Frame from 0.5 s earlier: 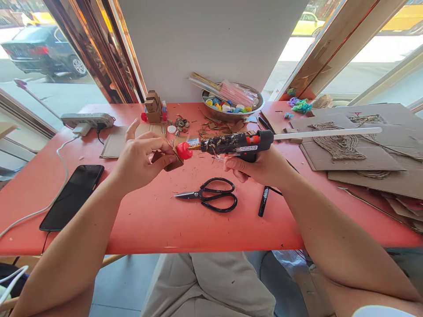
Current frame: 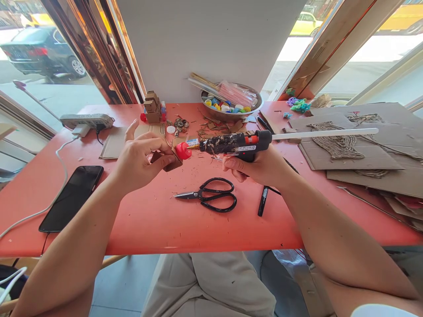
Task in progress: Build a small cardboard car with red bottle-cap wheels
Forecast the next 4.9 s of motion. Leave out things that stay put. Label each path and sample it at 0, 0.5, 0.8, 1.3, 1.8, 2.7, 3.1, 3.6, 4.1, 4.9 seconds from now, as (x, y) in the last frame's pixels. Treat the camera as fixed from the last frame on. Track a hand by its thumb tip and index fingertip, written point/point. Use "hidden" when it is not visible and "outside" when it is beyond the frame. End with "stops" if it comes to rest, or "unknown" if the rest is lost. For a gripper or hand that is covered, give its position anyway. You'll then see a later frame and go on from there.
black hot glue gun: (238, 144) (237, 145) (237, 143) (237, 145) (242, 141) (237, 144) (237, 144) (238, 144) (237, 145) (253, 135)
right hand: (211, 163)/(224, 159) (209, 165)/(225, 160) (210, 161)/(227, 159) (209, 164)/(226, 160) (218, 162)/(232, 162) (213, 162)/(229, 163) (212, 161)/(230, 163) (213, 161)/(230, 162) (213, 162)/(227, 162) (239, 154)/(231, 161)

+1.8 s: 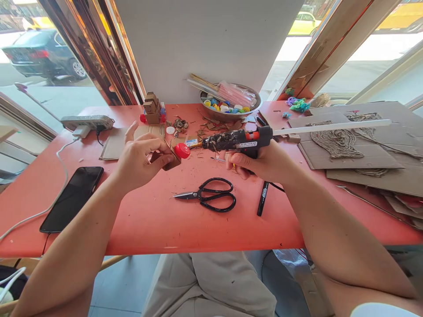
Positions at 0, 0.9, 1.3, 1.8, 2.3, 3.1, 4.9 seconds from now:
red bottle cap: (182, 151) (181, 150) (182, 151) (183, 152) (183, 152) (187, 156) (189, 167)
small cardboard car chassis with axle: (172, 160) (171, 160) (171, 160) (172, 160) (172, 160) (176, 162) (179, 168)
black hot glue gun: (240, 141) (235, 144) (235, 144) (236, 144) (235, 145) (250, 135) (292, 152)
left hand: (170, 153)/(168, 161) (170, 151)/(167, 160) (170, 151)/(168, 160) (171, 151)/(169, 162) (172, 152)/(169, 161) (172, 156)/(172, 164) (172, 165)/(176, 172)
right hand: (216, 162)/(230, 162) (211, 162)/(228, 163) (211, 161)/(229, 163) (211, 161)/(228, 162) (211, 162)/(226, 162) (236, 153)/(230, 161) (286, 137)/(281, 123)

